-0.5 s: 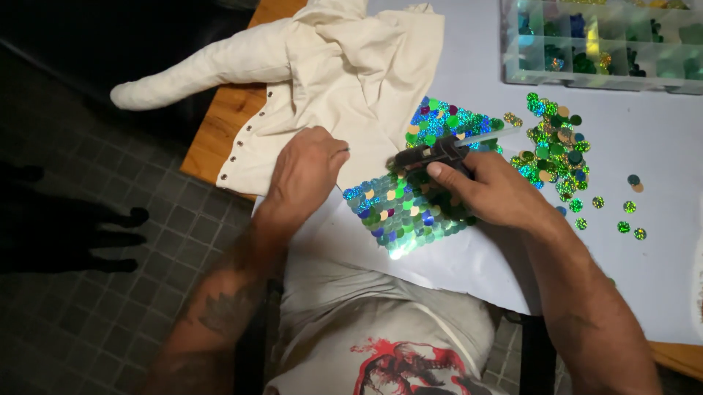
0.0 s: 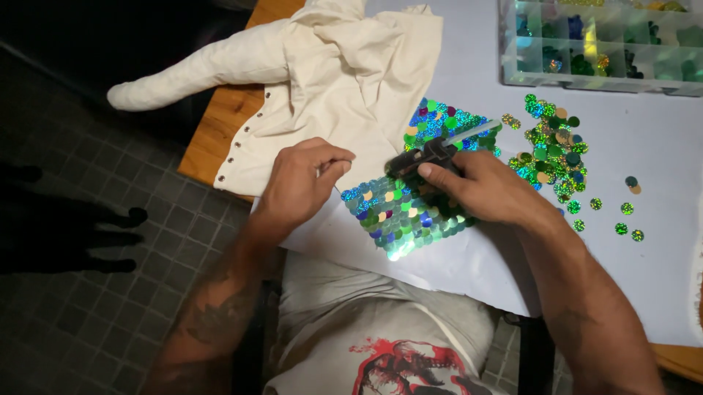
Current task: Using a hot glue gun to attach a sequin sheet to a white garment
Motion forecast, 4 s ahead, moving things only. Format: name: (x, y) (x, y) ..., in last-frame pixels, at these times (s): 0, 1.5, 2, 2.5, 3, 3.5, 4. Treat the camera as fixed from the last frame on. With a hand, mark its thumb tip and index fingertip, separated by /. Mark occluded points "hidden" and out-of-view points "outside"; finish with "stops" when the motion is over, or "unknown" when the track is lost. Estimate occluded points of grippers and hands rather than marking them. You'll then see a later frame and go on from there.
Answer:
black hot glue gun: (431, 159) (452, 145) (466, 140) (475, 135) (487, 130) (491, 127) (488, 133)
blue glitter sequin: (348, 161) (391, 169) (391, 169) hidden hidden hidden hidden
left hand: (342, 163)/(352, 159) (371, 168)/(374, 168) (376, 172)/(376, 171) (376, 164)/(375, 165) (384, 188)/(370, 188) (380, 170)/(367, 182) (402, 162)/(399, 144)
right hand: (422, 167)/(446, 196) (442, 156)/(466, 195) (454, 153)/(471, 193) (472, 141)/(480, 185) (487, 139)/(485, 186) (491, 138)/(491, 181) (481, 142)/(487, 187)

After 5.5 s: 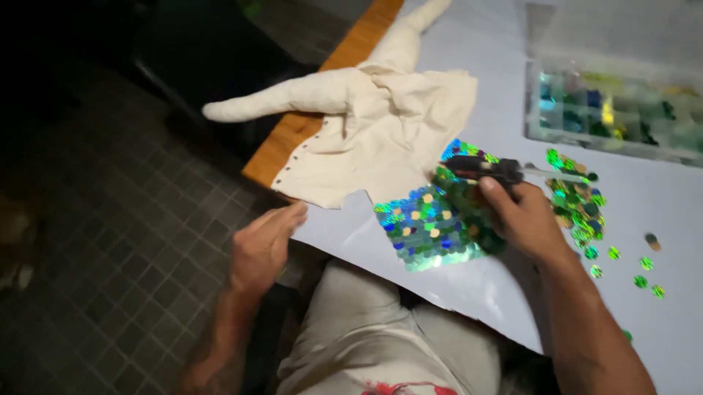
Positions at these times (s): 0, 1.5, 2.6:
black hot glue gun: (489, 171) (500, 159) (500, 159)
left hand: (300, 220)/(307, 210) (602, 200)/(611, 210) (386, 163)/(388, 155)
right hand: (475, 185)/(482, 215) (491, 171)/(477, 175) (488, 178)/(474, 180)

